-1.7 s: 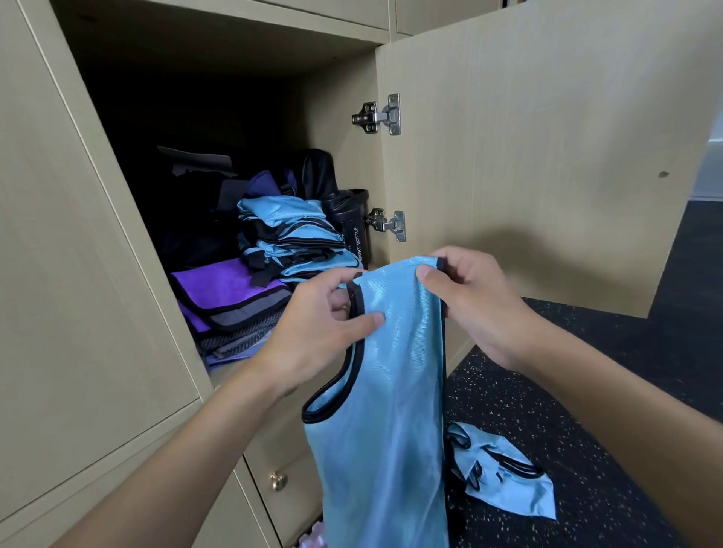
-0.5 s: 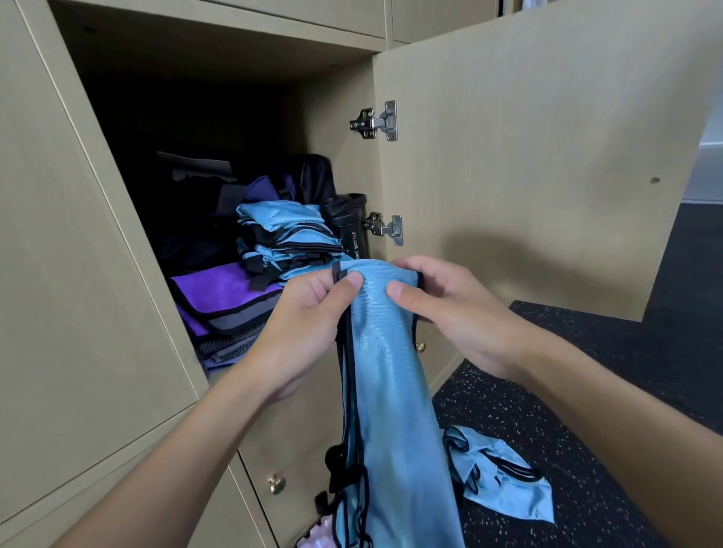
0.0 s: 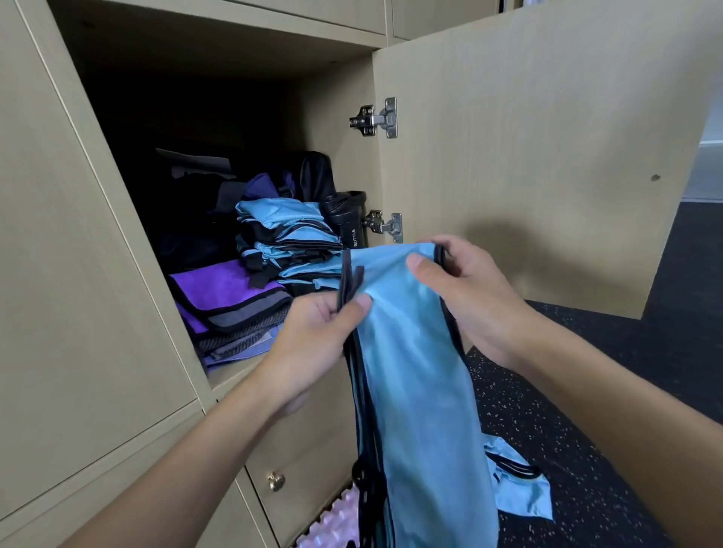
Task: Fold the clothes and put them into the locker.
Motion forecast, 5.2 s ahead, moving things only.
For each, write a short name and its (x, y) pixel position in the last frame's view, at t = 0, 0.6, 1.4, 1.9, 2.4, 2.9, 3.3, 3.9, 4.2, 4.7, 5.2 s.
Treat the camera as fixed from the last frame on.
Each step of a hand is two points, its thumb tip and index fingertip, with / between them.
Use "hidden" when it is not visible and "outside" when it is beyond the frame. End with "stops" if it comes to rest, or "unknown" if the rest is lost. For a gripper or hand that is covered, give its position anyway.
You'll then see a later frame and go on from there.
light blue sports bib with black trim: (420, 407) (391, 409) (421, 412) (403, 401) (423, 437) (417, 406) (405, 425) (424, 425) (392, 424) (401, 386) (384, 412)
left hand: (371, 295)/(380, 318) (357, 298)/(365, 296) (375, 334)/(348, 286) (375, 330)/(348, 297) (380, 365)/(357, 318) (388, 370)/(379, 339) (346, 343)/(344, 326) (369, 392)/(372, 357) (338, 348)/(343, 343) (319, 334)/(321, 333) (326, 288)/(296, 268)
right hand: (403, 260)/(403, 255) (387, 330)/(389, 258) (422, 286)/(438, 239) (421, 295)/(455, 244) (434, 313)/(433, 289) (450, 294)/(432, 295) (447, 347)/(433, 321) (440, 309)/(441, 309) (441, 359)/(428, 325) (446, 296)/(461, 316) (428, 303)/(449, 255)

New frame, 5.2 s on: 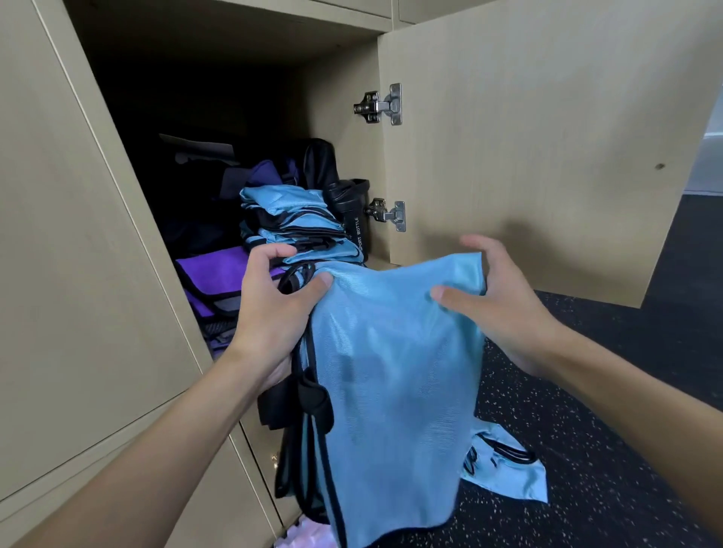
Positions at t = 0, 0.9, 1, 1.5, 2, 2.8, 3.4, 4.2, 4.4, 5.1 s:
light blue sports bib with black trim: (386, 393) (393, 403) (390, 401) (408, 381) (396, 399) (383, 405) (414, 372) (402, 408) (392, 407) (366, 318)
left hand: (330, 273)/(301, 252) (355, 293)/(336, 310) (363, 298)/(351, 299) (355, 307)/(353, 293) (368, 289)/(341, 323) (361, 328)/(380, 292) (386, 299)/(356, 253) (399, 360)/(391, 285) (387, 349)/(386, 298) (364, 276)/(329, 249)
right hand: (430, 288)/(452, 242) (402, 310)/(403, 294) (417, 320)/(402, 305) (445, 286)/(451, 287) (394, 318)/(399, 314) (398, 330)/(404, 325) (397, 303)/(406, 262) (383, 318)/(389, 276) (382, 323)/(390, 276) (358, 297)/(357, 272)

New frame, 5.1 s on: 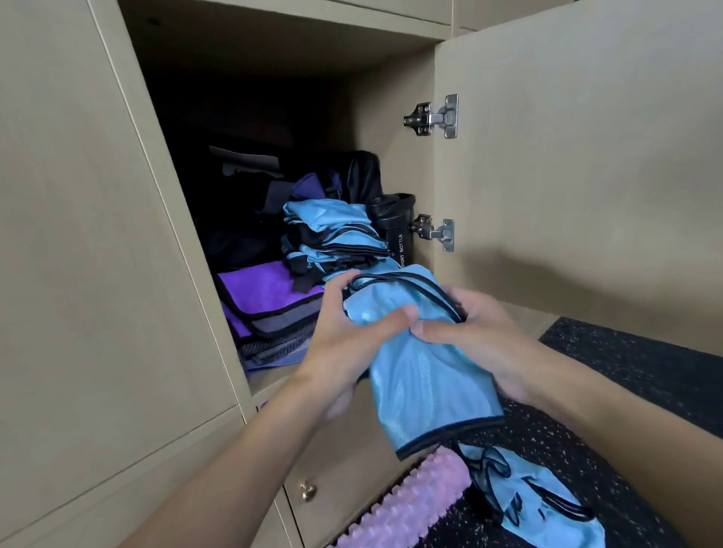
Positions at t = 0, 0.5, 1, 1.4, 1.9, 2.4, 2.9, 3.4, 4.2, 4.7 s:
light blue sports bib with black trim: (420, 364) (318, 252) (275, 255) (280, 256) (269, 259) (264, 261) (265, 256) (272, 273) stops
light blue sports bib with black trim: (531, 499) (531, 499) (531, 499) (531, 499) (531, 499) (531, 499) (531, 499) (531, 499) (531, 499) (581, 448)
left hand: (416, 311)/(377, 276) (304, 250)/(262, 237) (270, 273)/(222, 262) (305, 287)/(271, 254) (299, 271)/(267, 236) (293, 278)/(276, 254) (296, 273)/(273, 249) (382, 319)/(362, 304) (523, 522)/(509, 488) (508, 472)/(507, 463)
right hand: (407, 332)/(407, 303) (340, 260)/(338, 224) (284, 247)/(276, 222) (289, 241)/(282, 210) (286, 250)/(272, 236) (295, 255)/(282, 221) (309, 256)/(301, 211) (390, 312)/(381, 273) (553, 520)/(555, 495) (562, 489)/(566, 497)

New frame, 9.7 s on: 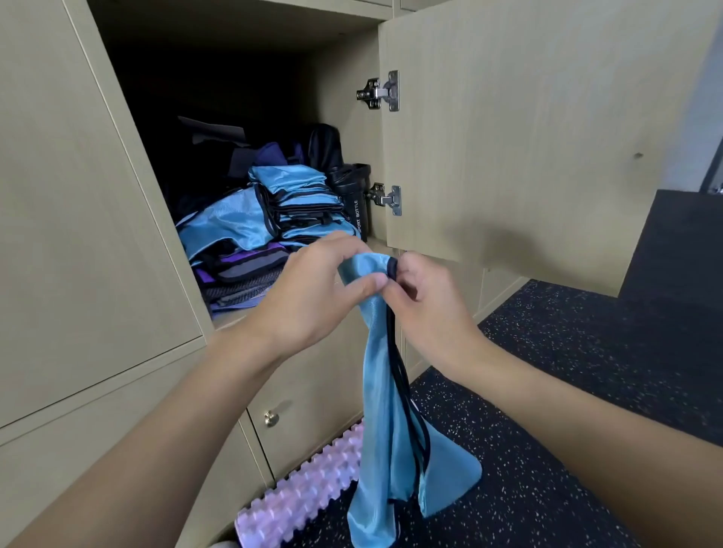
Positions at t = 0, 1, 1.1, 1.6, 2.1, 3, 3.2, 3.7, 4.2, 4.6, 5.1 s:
light blue sports bib with black trim: (393, 412) (373, 417) (372, 418) (378, 393) (352, 405) (354, 411) (338, 410) (383, 404) (381, 417) (369, 399) (349, 420)
left hand: (384, 275)/(376, 276) (303, 228)/(303, 230) (370, 282)/(365, 265) (355, 285)/(346, 308) (375, 319)/(375, 305) (336, 281)/(311, 294) (348, 298)/(342, 266) (347, 250)/(325, 280) (407, 310)/(400, 311) (350, 241)/(346, 261) (393, 313)/(386, 294)
right hand: (378, 276)/(392, 293) (390, 329)/(408, 345) (388, 323)/(401, 340) (404, 320)/(402, 317) (380, 306)/(367, 308) (392, 330)/(386, 330) (402, 308)/(396, 321) (395, 320)/(405, 321) (421, 272)/(417, 265) (401, 315)/(401, 314) (388, 307)/(379, 278)

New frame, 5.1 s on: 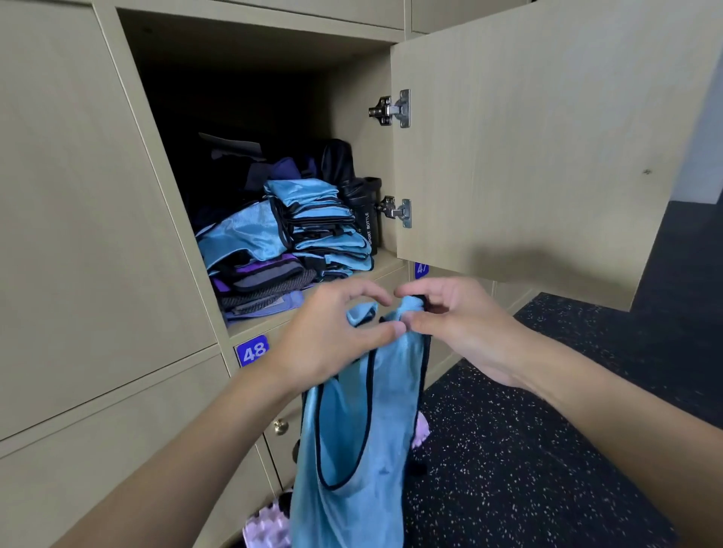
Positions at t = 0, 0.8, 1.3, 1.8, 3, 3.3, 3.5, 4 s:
light blue sports bib with black trim: (359, 429) (383, 410) (383, 413) (394, 423) (401, 425) (406, 419) (408, 423) (424, 410)
left hand: (403, 325)/(396, 306) (363, 284)/(351, 291) (390, 294)/(389, 296) (363, 269)/(361, 281) (385, 278)/(384, 294) (367, 282)/(367, 280) (375, 286)/(359, 279) (396, 307)/(385, 307)
right hand: (398, 319)/(389, 291) (424, 286)/(435, 306) (401, 304)/(384, 285) (395, 316)/(392, 312) (388, 306)/(376, 299) (398, 298)/(386, 293) (387, 316)/(372, 313) (405, 280)/(399, 286)

